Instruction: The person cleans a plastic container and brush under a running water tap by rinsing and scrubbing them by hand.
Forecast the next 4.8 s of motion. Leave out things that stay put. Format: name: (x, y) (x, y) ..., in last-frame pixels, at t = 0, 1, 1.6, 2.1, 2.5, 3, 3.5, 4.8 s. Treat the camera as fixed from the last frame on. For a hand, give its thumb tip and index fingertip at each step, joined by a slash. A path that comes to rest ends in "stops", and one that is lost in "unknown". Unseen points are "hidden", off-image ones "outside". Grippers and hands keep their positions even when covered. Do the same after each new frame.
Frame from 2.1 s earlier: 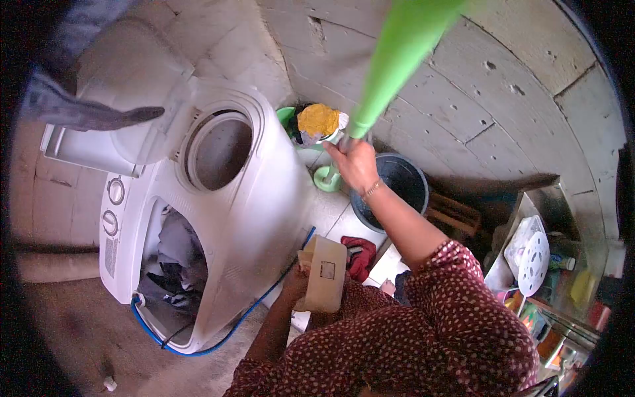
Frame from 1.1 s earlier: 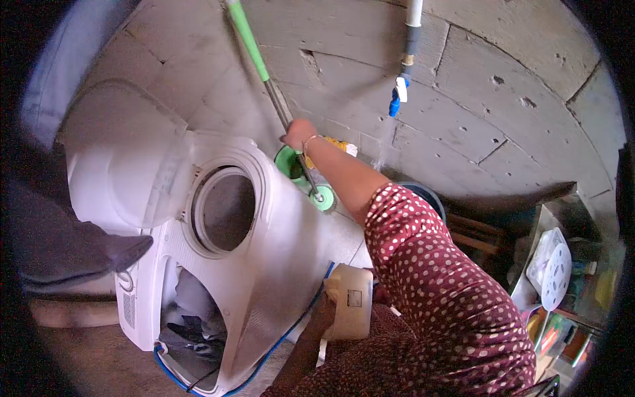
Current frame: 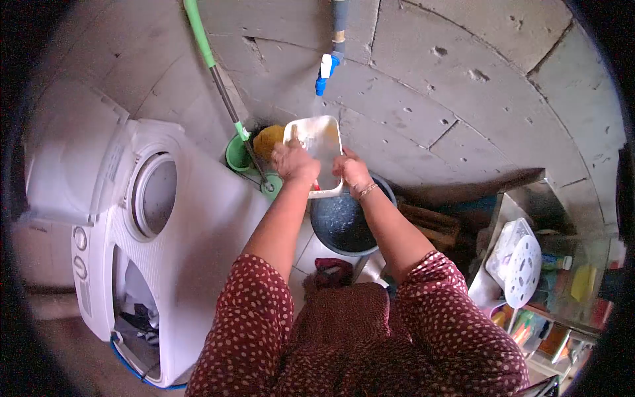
cream plastic container: (316, 155) (310, 148) (317, 146) (315, 150) (312, 151) (314, 151) (313, 160) (322, 142)
pink brush with red tip: (306, 164) (314, 165) (308, 163) (312, 164) (313, 162) (313, 159) (310, 169) (324, 147)
left hand: (310, 160)/(293, 140) (313, 137)/(305, 120) (325, 137)/(316, 132) (317, 138)/(317, 135) (319, 132)/(321, 133) (323, 140)/(328, 136) (321, 146)/(317, 136) (323, 152)/(322, 157)
right hand: (335, 161)/(335, 149) (329, 152)/(339, 140) (333, 156)/(345, 145) (329, 159)/(343, 147) (325, 156)/(337, 151) (331, 162)/(342, 149) (329, 169)/(338, 157) (345, 155)/(350, 145)

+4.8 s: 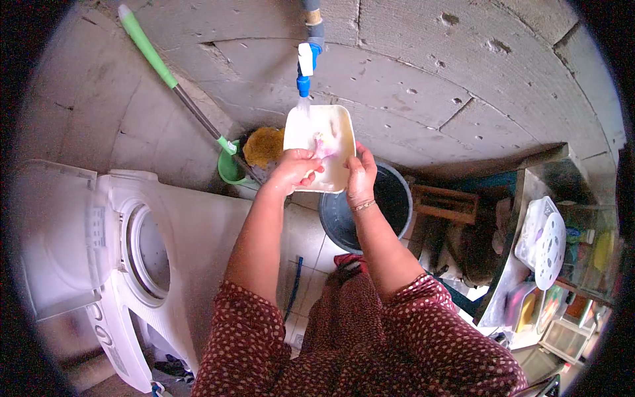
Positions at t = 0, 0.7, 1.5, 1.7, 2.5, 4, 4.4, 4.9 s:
cream plastic container: (319, 148) (316, 158) (303, 145) (304, 157) (298, 199) (305, 341) (299, 343) (297, 343)
pink brush with red tip: (321, 154) (316, 163) (307, 163) (300, 179) (299, 220) (305, 349) stops
dark plastic bucket: (367, 206) (367, 206) (367, 206) (367, 206) (367, 206) (379, 251) (367, 253) (375, 237)
left hand: (322, 159)/(322, 165) (310, 133)/(322, 137) (275, 138)/(290, 135) (275, 152)/(291, 147) (265, 208)/(277, 197) (278, 357)/(285, 341) stops
right hand: (348, 157)/(352, 144) (345, 162)/(345, 149) (337, 144)/(332, 129) (333, 153)/(327, 141) (340, 180)/(339, 181) (343, 232)/(343, 222) (331, 238)/(331, 230) (327, 211)/(330, 204)

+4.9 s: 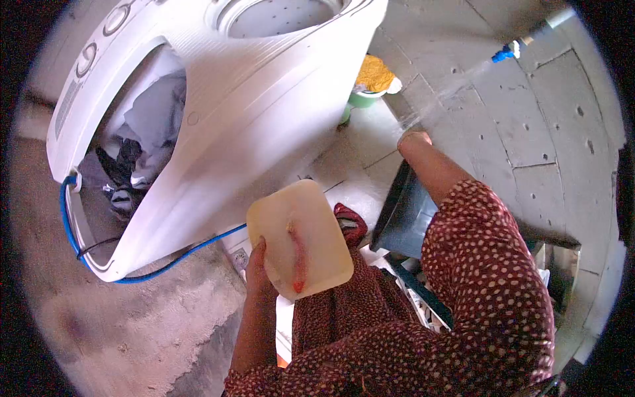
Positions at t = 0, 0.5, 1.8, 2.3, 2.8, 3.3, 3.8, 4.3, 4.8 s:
cream plastic container: (300, 239) (314, 247) (357, 241) (406, 195) (392, 165) (343, 205) (326, 211) (330, 224) (352, 237)
pink brush with red tip: (299, 255) (307, 262) (345, 250) (401, 206) (387, 175) (339, 214) (327, 226) (326, 242) (345, 248)
dark plastic bucket: (409, 206) (381, 168) (418, 234) (422, 232) (423, 194) (401, 161) (402, 163) (397, 196) (386, 244)
left hand: (261, 239)/(276, 233) (276, 241)/(292, 236) (327, 230)/(341, 222) (386, 182)/(388, 177) (369, 153)/(376, 151) (318, 198)/(327, 195) (299, 205)/(307, 205) (302, 220)/(309, 213) (325, 231)/(338, 221)
right hand: (405, 150)/(409, 147) (421, 192)/(422, 191) (448, 252)/(456, 245) (445, 250)/(457, 241) (434, 192)/(448, 183) (392, 145)/(388, 122) (370, 149)/(371, 147) (414, 236)/(416, 231) (389, 290)/(391, 289)

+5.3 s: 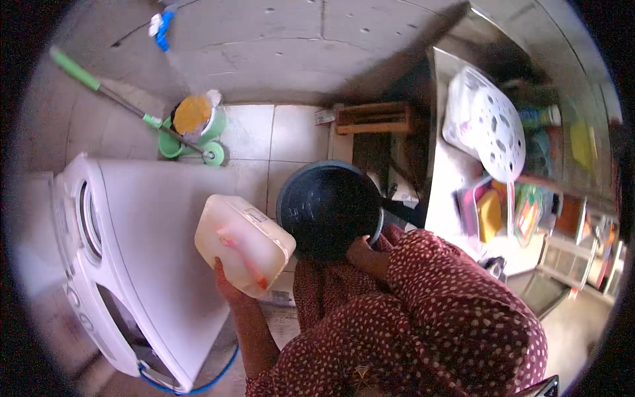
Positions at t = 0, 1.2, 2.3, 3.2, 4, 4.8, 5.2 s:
cream plastic container: (244, 245) (244, 226) (276, 233) (254, 204) (263, 178) (273, 192) (273, 208)
pink brush with red tip: (242, 255) (237, 235) (269, 244) (253, 213) (263, 183) (263, 198) (270, 254)
dark plastic bucket: (329, 211) (425, 265) (442, 255) (443, 263) hidden hidden hidden
left hand: (216, 260)/(227, 241) (214, 233)/(231, 213) (251, 240)/(261, 220) (219, 209)/(233, 197) (239, 181)/(246, 178) (273, 209)/(264, 205) (279, 261)/(271, 259)
right hand: (355, 259)/(356, 255) (404, 264)/(408, 267) (430, 237)/(431, 240) (342, 254)/(346, 243) (286, 174)/(274, 160) (284, 188)/(280, 173) (275, 210)/(279, 189)

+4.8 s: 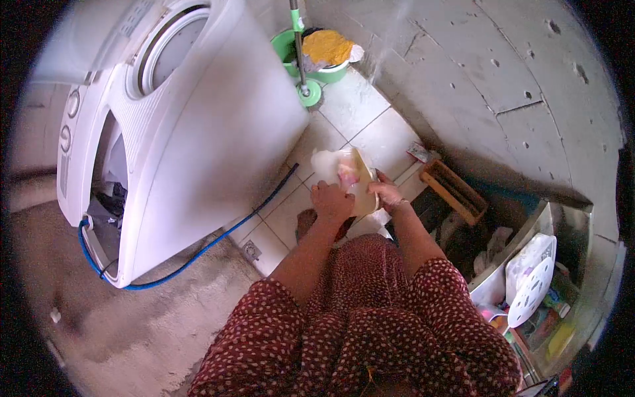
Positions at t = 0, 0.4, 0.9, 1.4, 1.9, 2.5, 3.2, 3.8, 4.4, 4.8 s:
cream plastic container: (353, 182) (333, 190) (298, 184) (376, 127) (399, 181) (397, 132) (385, 89) (377, 84) (403, 79) (404, 69)
pink brush with red tip: (345, 181) (295, 223) (268, 269) (253, 271) (273, 239) (353, 116) (378, 57) (365, 69) (362, 63) (368, 65)
left hand: (346, 197)/(339, 186) (300, 235)/(292, 227) (269, 281)/(268, 270) (254, 287)/(247, 278) (275, 262)/(272, 262) (348, 123)/(355, 127) (381, 48)/(386, 54) (372, 51)/(375, 56) (380, 48)/(381, 56) (388, 59)/(387, 66)
right hand: (369, 189)/(369, 171) (335, 194)/(351, 179) (298, 203)/(299, 169) (369, 157)/(407, 124) (419, 171)/(410, 177) (407, 135)/(417, 138) (390, 89)/(406, 108) (377, 83)/(398, 105) (423, 86)/(412, 94) (427, 70)/(428, 76)

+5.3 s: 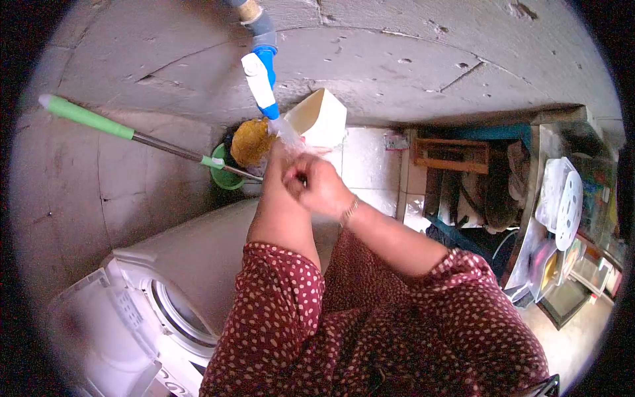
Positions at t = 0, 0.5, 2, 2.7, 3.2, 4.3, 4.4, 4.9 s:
cream plastic container: (317, 122) (309, 122) (304, 140) (311, 182) (324, 183) (333, 168) (327, 170) (326, 190)
pink brush with red tip: (311, 149) (310, 153) (262, 156) (281, 177) (293, 183) (293, 180) (290, 181) (296, 193)
left hand: (312, 138)/(318, 140) (306, 145)/(312, 146) (286, 155)/(293, 155) (303, 180)/(301, 180) (309, 189)/(292, 191) (312, 191)/(308, 181) (311, 192)/(306, 179) (312, 202)/(305, 198)
right hand: (290, 181)/(291, 180) (294, 187)/(299, 185) (288, 177)/(292, 174) (283, 141)/(282, 133) (290, 132)/(289, 125) (308, 172)/(305, 168) (312, 193)/(307, 188) (344, 167)/(343, 158)

